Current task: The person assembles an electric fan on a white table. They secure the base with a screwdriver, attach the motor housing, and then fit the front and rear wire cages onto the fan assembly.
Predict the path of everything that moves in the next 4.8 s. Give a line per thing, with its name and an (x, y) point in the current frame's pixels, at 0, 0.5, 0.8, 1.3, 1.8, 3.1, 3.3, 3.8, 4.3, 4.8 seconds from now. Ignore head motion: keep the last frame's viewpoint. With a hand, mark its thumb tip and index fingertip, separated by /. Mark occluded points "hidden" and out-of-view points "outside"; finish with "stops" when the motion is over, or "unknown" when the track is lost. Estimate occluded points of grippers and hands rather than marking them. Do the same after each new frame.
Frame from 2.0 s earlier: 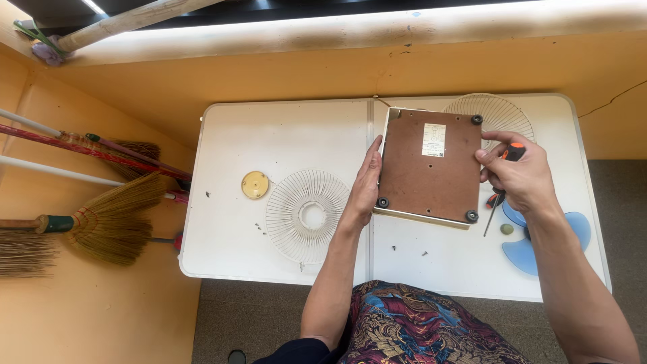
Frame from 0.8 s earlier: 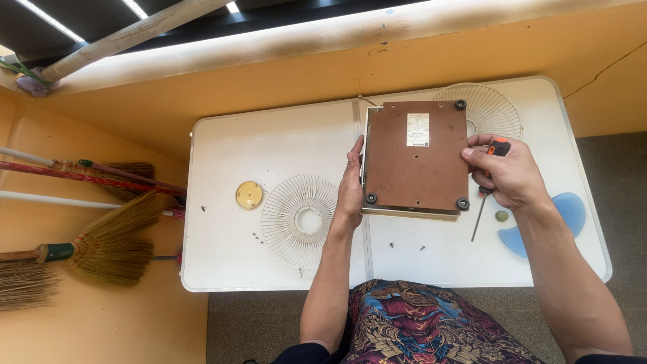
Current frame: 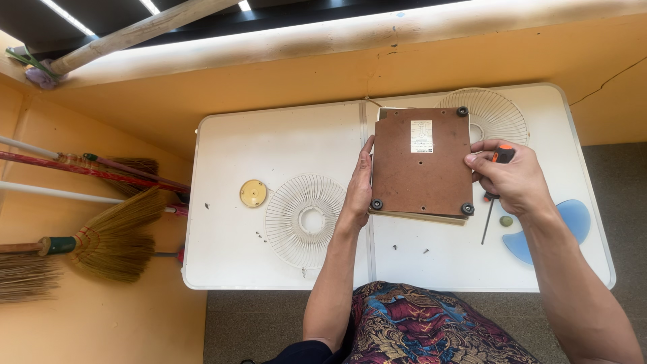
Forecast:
cream fan base with brown bottom panel: (421, 164) (422, 165) (420, 165) (415, 170) (415, 168) (409, 163) (408, 163) (407, 160) (408, 160) (419, 161)
long black and orange screwdriver: (497, 177) (498, 180) (495, 185) (482, 196) (476, 195) (485, 209) (475, 238) (463, 220) (454, 196) (465, 152)
left hand: (364, 156)/(373, 140) (378, 154)/(376, 133) (379, 153)/(377, 131) (377, 153)/(373, 135) (384, 161)/(370, 132) (388, 162)/(362, 130) (386, 161)/(360, 131) (385, 159)/(358, 130) (386, 159)/(361, 127) (387, 156)/(370, 128)
right hand: (471, 157)/(471, 149) (467, 163)/(471, 157) (465, 168)/(472, 152) (461, 172)/(465, 157) (459, 167)/(459, 150) (472, 167)/(462, 159) (434, 226)/(436, 219) (439, 197)/(441, 193) (443, 191)/(446, 187) (437, 154)/(434, 147)

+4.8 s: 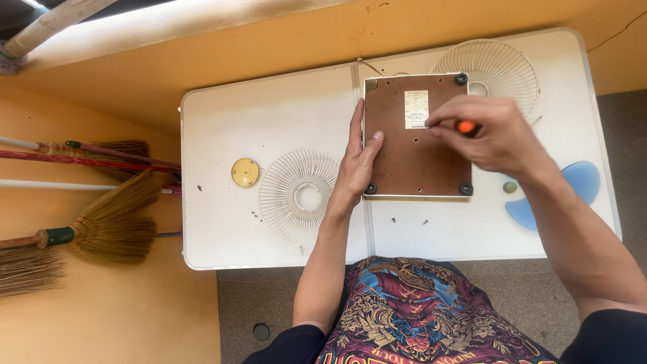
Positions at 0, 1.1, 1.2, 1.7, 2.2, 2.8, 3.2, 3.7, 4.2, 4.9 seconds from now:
long black and orange screwdriver: (468, 128) (452, 148) (451, 148) (454, 149) (533, 113) (470, 115) (466, 113) (461, 120) (443, 119) (418, 117)
right hand: (437, 131)/(433, 124) (425, 150)/(427, 147) (425, 150)/(425, 147) (424, 150)/(424, 148) (527, 122)/(557, 79) (465, 118)/(486, 88) (449, 120)/(489, 75) (453, 120)/(464, 85) (441, 119)/(442, 96) (432, 118)/(425, 92)

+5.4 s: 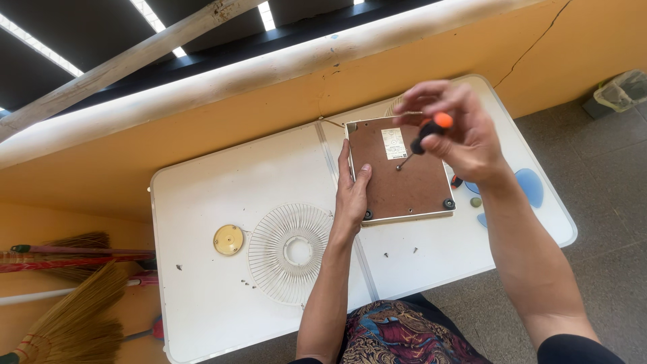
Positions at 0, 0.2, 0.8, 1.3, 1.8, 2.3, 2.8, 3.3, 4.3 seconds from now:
cream fan base with brown bottom panel: (399, 169) (398, 168) (397, 164) (395, 160) (391, 155) (396, 157) (392, 157) (394, 156) (408, 163)
long black and orange screwdriver: (422, 141) (418, 131) (418, 123) (423, 113) (415, 104) (419, 112) (421, 109) (418, 115) (436, 111)
small metal screw: (398, 168) (398, 167) (399, 164) (401, 160) (398, 156) (412, 162) (408, 160) (414, 159) (424, 168)
right hand: (432, 126)/(430, 104) (420, 140)/(418, 99) (417, 115)/(418, 105) (419, 92)/(427, 88) (394, 85)/(407, 68) (436, 78)/(410, 77) (443, 69)/(416, 68) (422, 91)/(403, 91) (418, 91)/(427, 83)

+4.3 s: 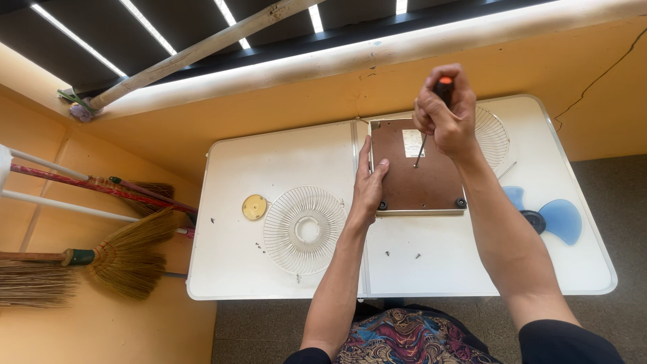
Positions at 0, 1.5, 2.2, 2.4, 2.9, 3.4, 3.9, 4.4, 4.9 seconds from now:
cream fan base with brown bottom panel: (417, 166) (397, 162) (403, 161) stops
long black and orange screwdriver: (435, 113) (453, 219) (473, 204) (479, 202) (474, 203) (445, 213) (443, 213) (528, 157) (460, 155)
small metal screw: (416, 166) (400, 160) stops
left hand: (385, 160)/(369, 137) (367, 162)/(350, 144) (372, 159)/(354, 140) stops
right hand: (420, 92)/(429, 85) (426, 201)/(425, 190) (420, 200)/(416, 191) (426, 203)/(420, 194) (425, 209)/(416, 199) (425, 206)/(421, 196) (421, 207)/(417, 198) (531, 163)/(550, 145) (462, 153)/(473, 136)

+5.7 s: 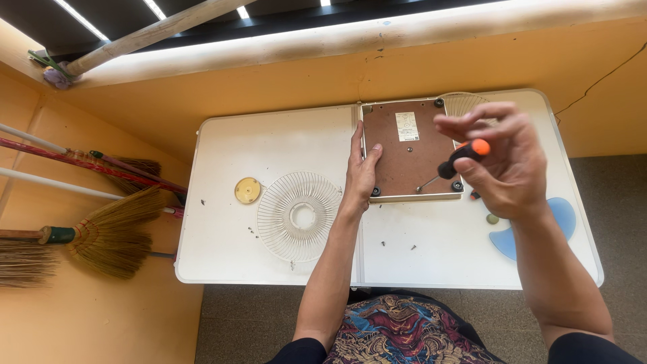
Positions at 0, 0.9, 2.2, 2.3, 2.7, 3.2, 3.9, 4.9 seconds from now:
long black and orange screwdriver: (455, 164) (455, 158) (461, 155) (449, 152) (443, 149) (445, 150) (446, 146) (442, 162)
right hand: (467, 154)/(470, 134) (453, 143)/(468, 117) (460, 157)/(454, 116) (458, 151)/(447, 114) (455, 142)/(448, 120) (448, 133)/(449, 124) (467, 133)/(452, 115) (459, 150)/(443, 141)

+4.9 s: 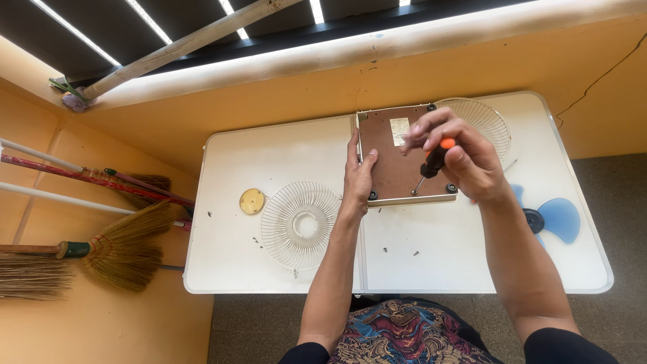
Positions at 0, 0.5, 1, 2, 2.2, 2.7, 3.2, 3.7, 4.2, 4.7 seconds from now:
cream fan base with brown bottom panel: (404, 155) (403, 153) (409, 156) (400, 143) (397, 142) (393, 142) (395, 141) (376, 135) (387, 141) (401, 145)
long black and orange screwdriver: (432, 165) (431, 160) (437, 167) (431, 149) (439, 142) (437, 151) (424, 154) (417, 145) (433, 152) (435, 141)
small metal screw: (413, 193) (411, 192) (420, 198) (411, 182) (411, 180) (405, 181) (409, 180) (389, 172) (399, 185) (415, 186)
left hand: (374, 150)/(358, 128) (370, 152)/(354, 131) (380, 151)/(361, 126) (370, 141)/(353, 121) (367, 141)/(347, 121) (360, 140)/(344, 122) (364, 140)/(348, 122) (344, 138)/(328, 122) (356, 141)/(340, 121) (371, 142)/(352, 121)
right hand: (447, 152)/(431, 144) (460, 147)/(435, 139) (425, 157)/(450, 142) (442, 103)/(441, 130) (453, 97)/(445, 119) (445, 123)/(446, 134) (440, 124)/(429, 148) (453, 125)/(424, 128) (453, 112)/(443, 141) (470, 93)/(438, 118)

